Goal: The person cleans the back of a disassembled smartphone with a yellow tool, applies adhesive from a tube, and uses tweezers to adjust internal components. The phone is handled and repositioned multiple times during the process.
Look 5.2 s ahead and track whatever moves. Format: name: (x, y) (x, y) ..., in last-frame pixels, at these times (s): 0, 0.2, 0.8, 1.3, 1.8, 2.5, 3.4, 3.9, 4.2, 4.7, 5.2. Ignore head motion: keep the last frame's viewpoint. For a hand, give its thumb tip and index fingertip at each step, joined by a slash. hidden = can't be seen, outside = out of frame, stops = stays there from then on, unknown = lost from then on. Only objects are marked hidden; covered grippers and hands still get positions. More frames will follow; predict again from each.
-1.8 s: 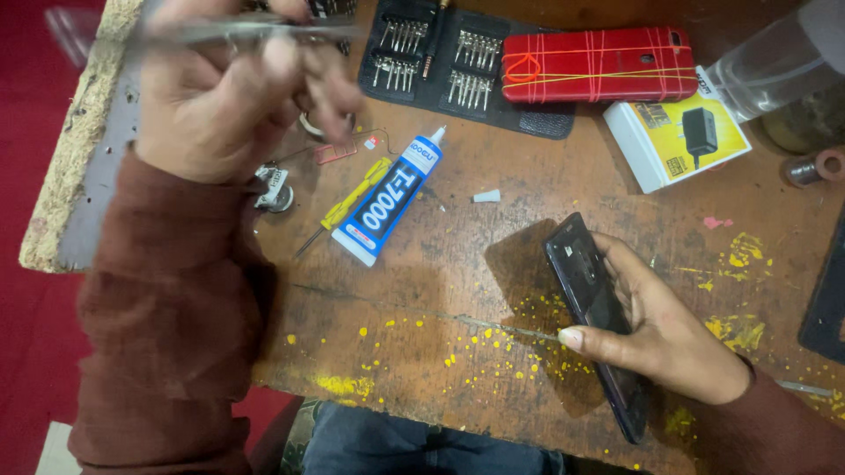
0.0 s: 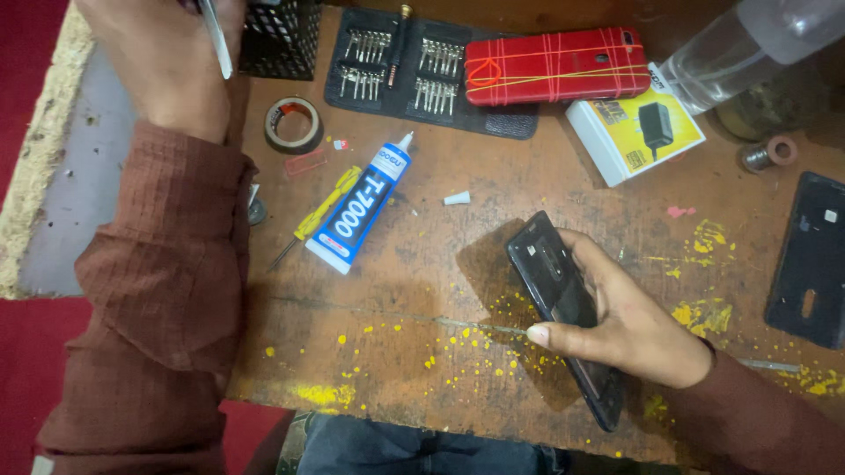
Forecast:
black disassembled smartphone: (565, 318) (561, 318) (566, 314) (567, 310) (572, 315) (576, 318) (582, 319) (597, 318) stops
silver metal tweezers: hidden hidden (192, 13) (198, 63) (453, 326) (454, 335) (451, 329) (459, 304) stops
right hand: (536, 338)/(532, 242) (533, 340)/(531, 241) (539, 328)/(537, 232) (543, 323)/(541, 227) (551, 324)/(539, 232) (560, 324)/(546, 239) (567, 323)/(544, 244) (581, 307)/(544, 234) stops

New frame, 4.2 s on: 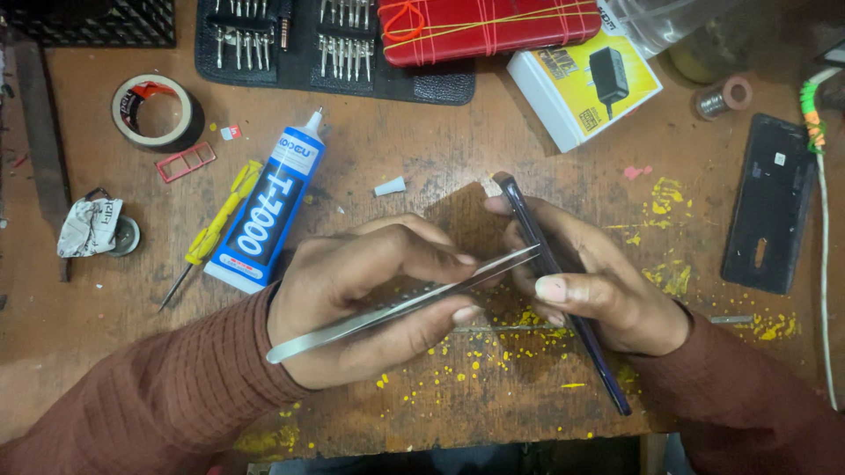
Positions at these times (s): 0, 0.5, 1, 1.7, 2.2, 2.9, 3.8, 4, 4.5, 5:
black disassembled smartphone: (562, 292) (560, 292) (560, 292) (539, 298) (536, 301) (542, 291) (539, 291) (540, 291) (535, 292) (536, 273)
silver metal tweezers: (404, 306) (403, 309) (402, 311) (383, 378) (403, 383) (385, 344) (385, 341) (386, 342) (380, 354) (415, 289)
left hand: (453, 321)/(448, 281) (455, 321)/(446, 287) (454, 323)/(444, 286) (429, 335)/(450, 316) (462, 345)/(463, 325) (468, 337)/(434, 322) (461, 326)/(431, 326) (466, 326)/(433, 323) (458, 315)/(439, 302) (407, 314)/(452, 239)
right hand: (543, 283)/(494, 204) (540, 286)/(494, 207) (542, 286)/(493, 208) (514, 318)/(496, 210) (512, 324)/(488, 216) (519, 308)/(519, 194) (518, 308)/(518, 195) (518, 306)/(518, 195) (512, 309)/(511, 198) (508, 281)/(513, 180)

